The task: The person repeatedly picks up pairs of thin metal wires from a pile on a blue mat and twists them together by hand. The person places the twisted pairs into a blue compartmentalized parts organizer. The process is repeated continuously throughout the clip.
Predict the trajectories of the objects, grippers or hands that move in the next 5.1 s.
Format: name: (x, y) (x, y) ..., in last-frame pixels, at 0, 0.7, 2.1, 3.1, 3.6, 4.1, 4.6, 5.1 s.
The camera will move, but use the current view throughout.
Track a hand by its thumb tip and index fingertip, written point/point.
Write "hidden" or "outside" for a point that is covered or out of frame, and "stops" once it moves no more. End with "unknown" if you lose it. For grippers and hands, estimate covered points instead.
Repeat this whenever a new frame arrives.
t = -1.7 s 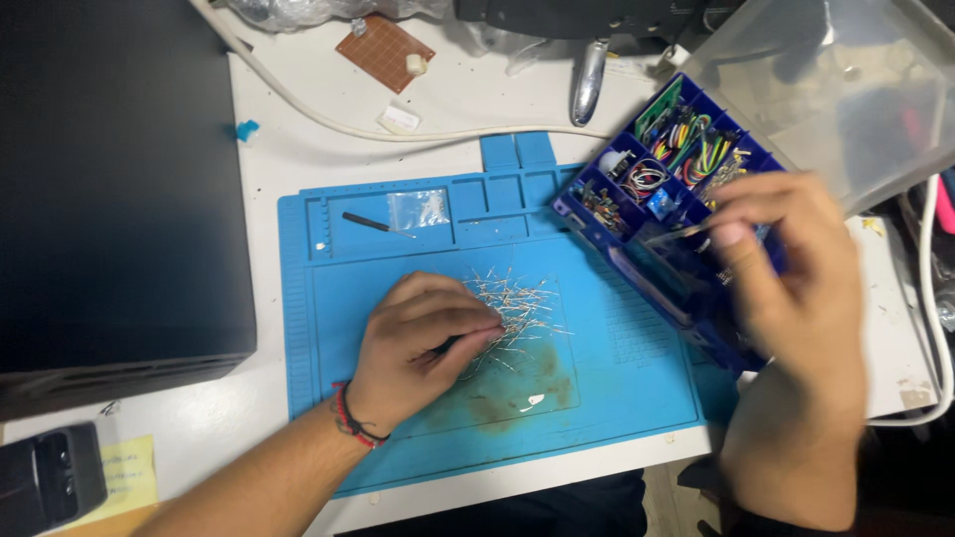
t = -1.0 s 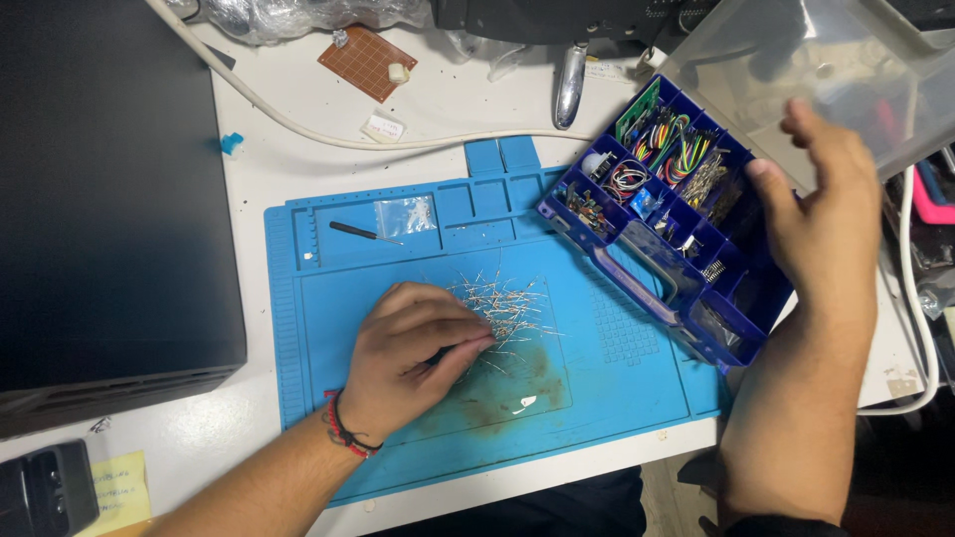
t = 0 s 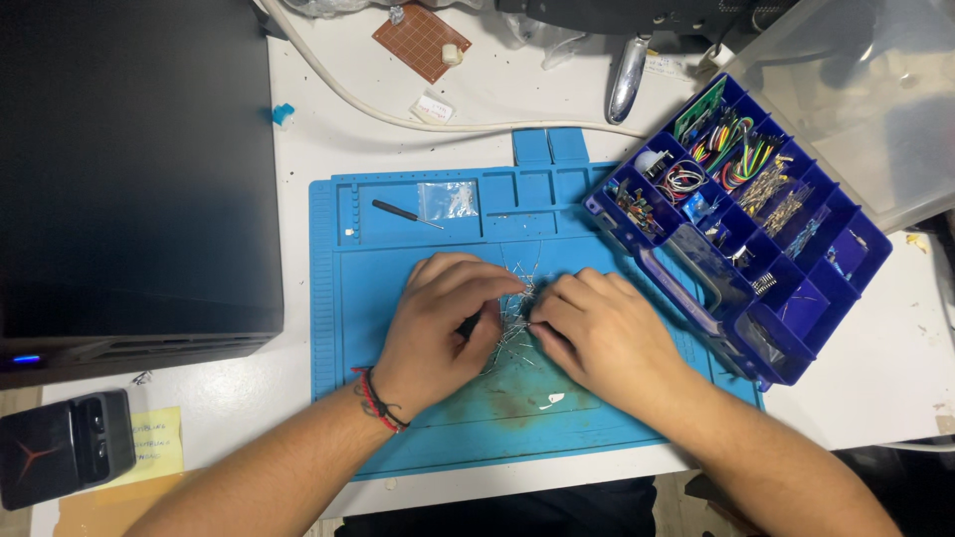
thin metal wire piece: hidden (533, 314) (540, 326) (541, 331) (538, 336) (541, 336) (543, 344) (678, 296)
left hand: (490, 306)/(523, 290) (525, 319)/(530, 314) (532, 330)/(540, 321) (535, 335)/(541, 327) (533, 339)/(532, 334) (525, 335)/(521, 335) (537, 344)/(539, 341) (531, 339)/(535, 337)
right hand: (531, 327)/(545, 325) (535, 316)/(543, 317) (539, 326)/(543, 323) (542, 328)/(552, 331) (537, 333)/(550, 335) (549, 337)/(566, 348) (545, 339)/(552, 339) (731, 298)/(713, 306)

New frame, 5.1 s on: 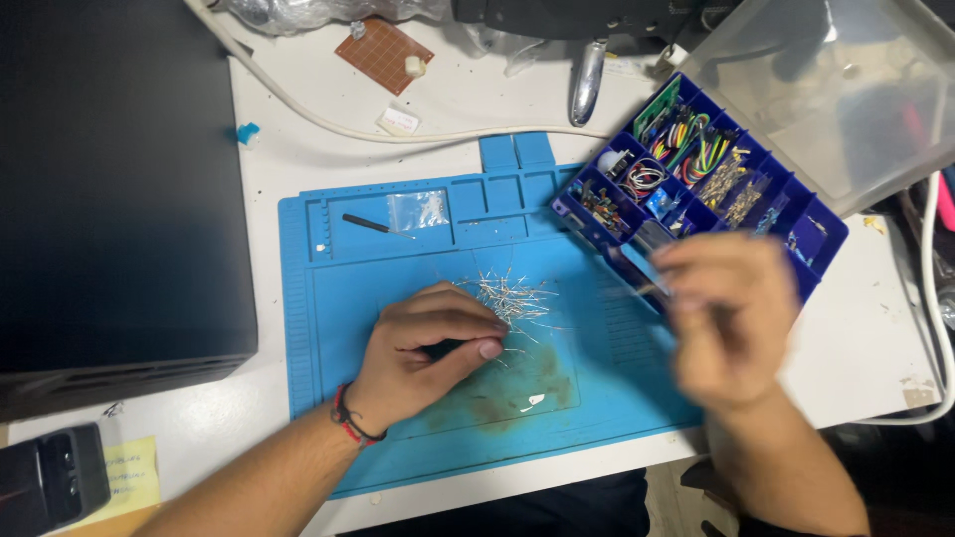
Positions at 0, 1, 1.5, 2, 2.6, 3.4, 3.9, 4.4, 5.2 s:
left hand: (500, 343)/(505, 339) (500, 396)/(489, 393) outside outside (490, 279)/(498, 264) (464, 266)/(474, 274) (496, 295)/(507, 284) (494, 291)/(503, 292) (498, 294)/(499, 293)
right hand: (689, 288)/(673, 297) (909, 123)/(906, 107) (928, 344)/(912, 324) (810, 397)/(807, 379) (471, 350)/(475, 330) (473, 339)/(479, 332) (518, 292)/(519, 294) (510, 300)/(513, 297) (512, 292)/(511, 289)

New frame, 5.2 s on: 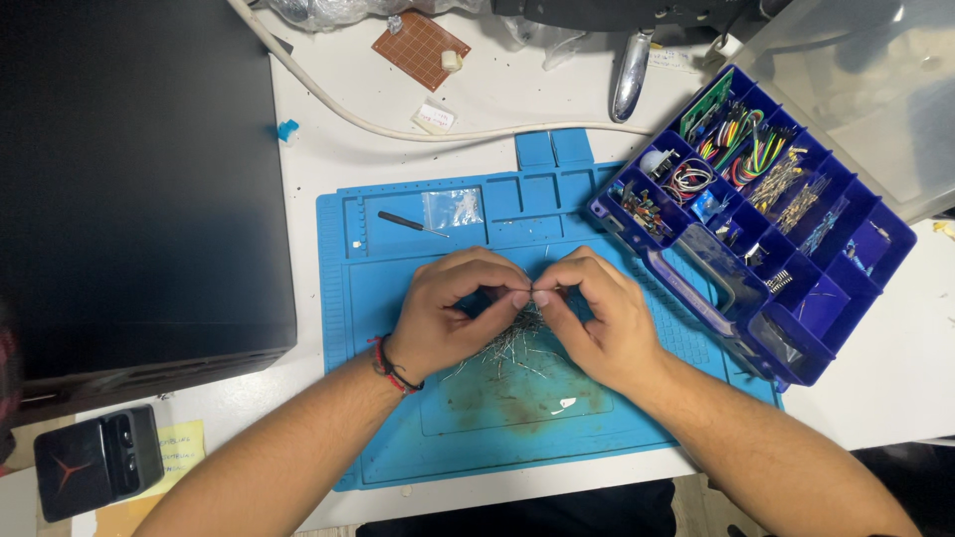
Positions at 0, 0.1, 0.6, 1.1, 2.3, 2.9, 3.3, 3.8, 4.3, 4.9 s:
thin metal wire piece: (533, 291) (531, 291) (532, 286) (537, 287) (545, 267) (542, 279) (535, 275) (536, 276) (535, 279) (534, 284)
left hand: (526, 292)/(528, 292) (525, 291)/(528, 293) (519, 281)/(524, 286) (523, 288)/(531, 288) (500, 260)/(504, 257) (526, 279)/(533, 272) (520, 275)/(530, 270) (522, 278)/(533, 271) (521, 280)/(532, 275) (524, 285)/(534, 284)
right hand: (540, 290)/(539, 287) (540, 291)/(539, 289) (543, 287)/(542, 284) (548, 279)/(546, 279) (557, 263)/(555, 259) (538, 281)/(537, 273) (540, 277)/(535, 269) (534, 280)/(537, 272) stops

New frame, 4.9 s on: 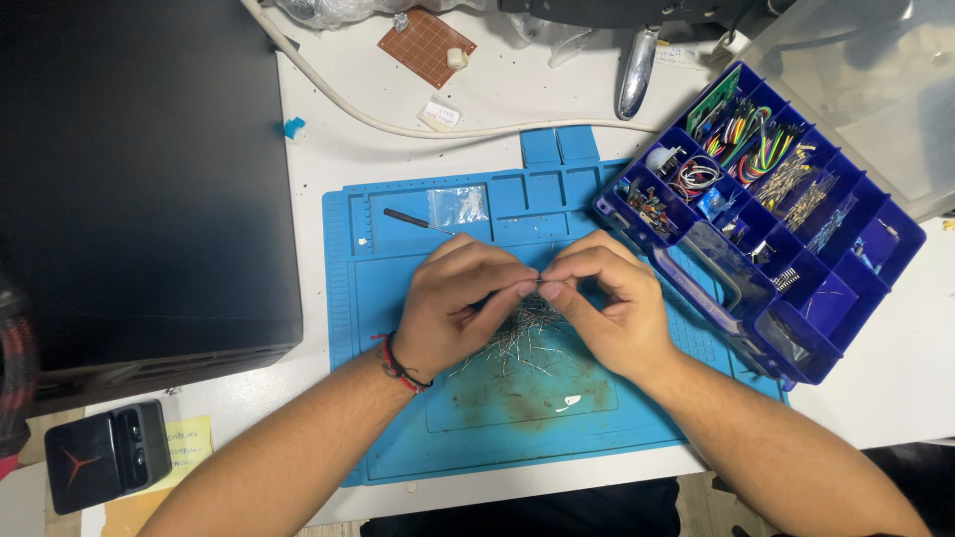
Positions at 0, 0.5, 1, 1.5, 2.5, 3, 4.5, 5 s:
left hand: (529, 281)/(539, 280) (538, 296)/(548, 287) (537, 298)/(542, 290) (532, 294)/(539, 286) (498, 260)/(513, 242) (498, 263)/(517, 247) (543, 300)/(546, 283) (528, 281)/(534, 284)
right hand: (542, 281)/(543, 276) (561, 291)/(566, 286) (855, 159)/(926, 129) (826, 192)/(858, 153) (517, 338)/(523, 322) (515, 327)/(520, 321) (553, 287)/(554, 283) (538, 302)/(540, 284)

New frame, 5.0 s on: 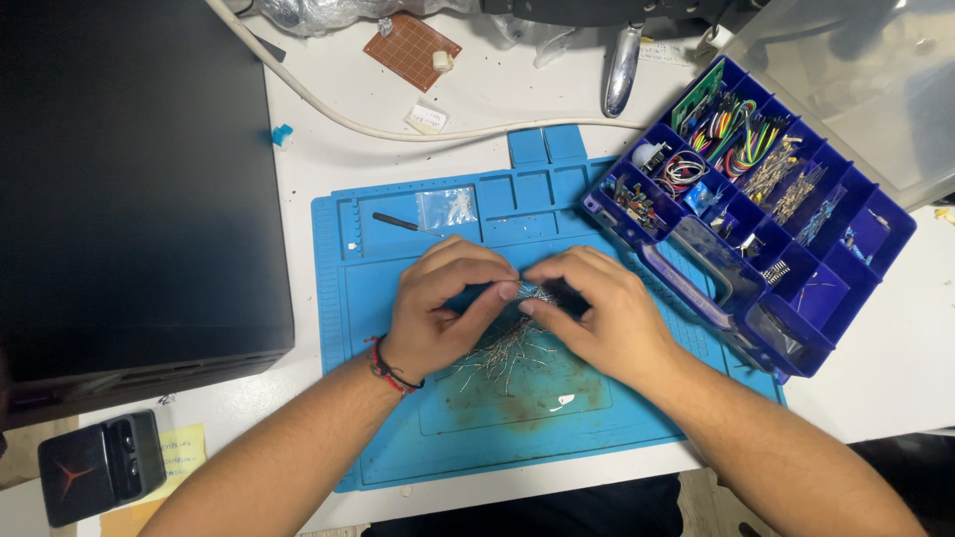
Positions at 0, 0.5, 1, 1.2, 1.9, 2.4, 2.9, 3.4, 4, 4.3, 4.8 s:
thin metal wire piece: (522, 283) (533, 298) (532, 303) (557, 297) hidden hidden hidden hidden hidden hidden hidden
left hand: (514, 280)/(520, 282) (526, 295)/(538, 299) (518, 301)/(532, 302) (519, 312)/(530, 291) (511, 307)/(522, 299) (511, 305)/(523, 298) (515, 303)/(528, 297) (528, 303)/(538, 281) (536, 303)/(546, 285) (534, 299)/(547, 288) (539, 306)/(548, 295)
right hand: (527, 301)/(529, 283) (536, 298)/(541, 298) (538, 302)/(536, 303) (571, 295)/(569, 294) (800, 139)/(815, 201) (698, 257)/(723, 267) (557, 319)/(570, 307) (554, 300)/(560, 299) (549, 299)/(547, 297) (554, 297)/(554, 290) (558, 290)/(561, 297)

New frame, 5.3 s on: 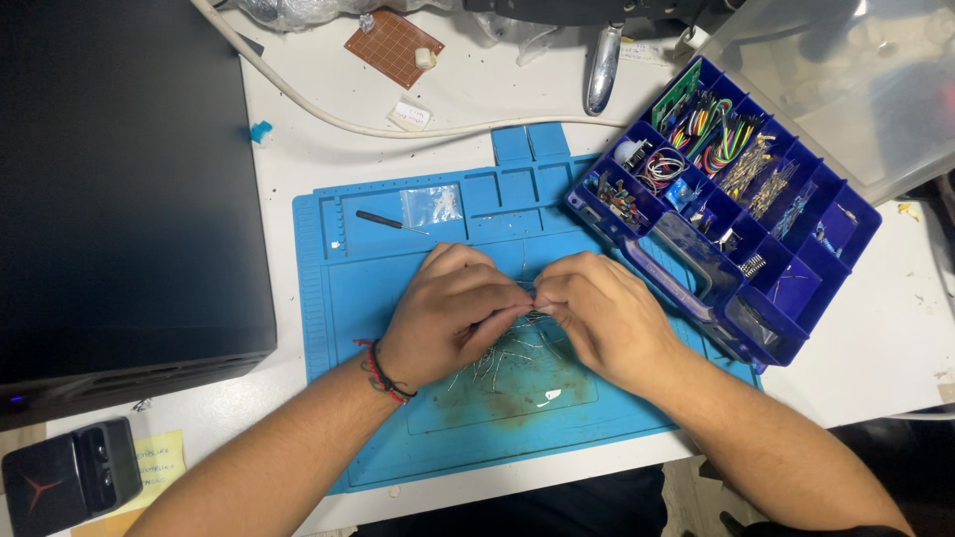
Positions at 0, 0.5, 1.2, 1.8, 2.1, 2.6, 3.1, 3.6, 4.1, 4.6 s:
thin metal wire piece: (534, 304) (534, 308) (533, 303) (532, 308) (532, 315) (538, 325) (533, 320) (534, 314) (781, 183) hidden
left hand: (523, 305)/(529, 304) (522, 305)/(526, 305) (528, 308)/(535, 305) (521, 309)/(534, 308) (523, 312)/(536, 310) (529, 324)/(538, 317) (525, 319)/(539, 315) (523, 313)/(534, 313) (517, 313)/(526, 301) (513, 307)/(527, 297)
right hand: (540, 299)/(543, 304) (539, 302)/(546, 309) (532, 304)/(538, 298) (534, 306)/(536, 306) (533, 314)/(539, 312) (531, 323)/(536, 321) (531, 318)/(536, 318) (539, 309)/(541, 312) (829, 177)/(806, 172) (856, 127)/(846, 94)

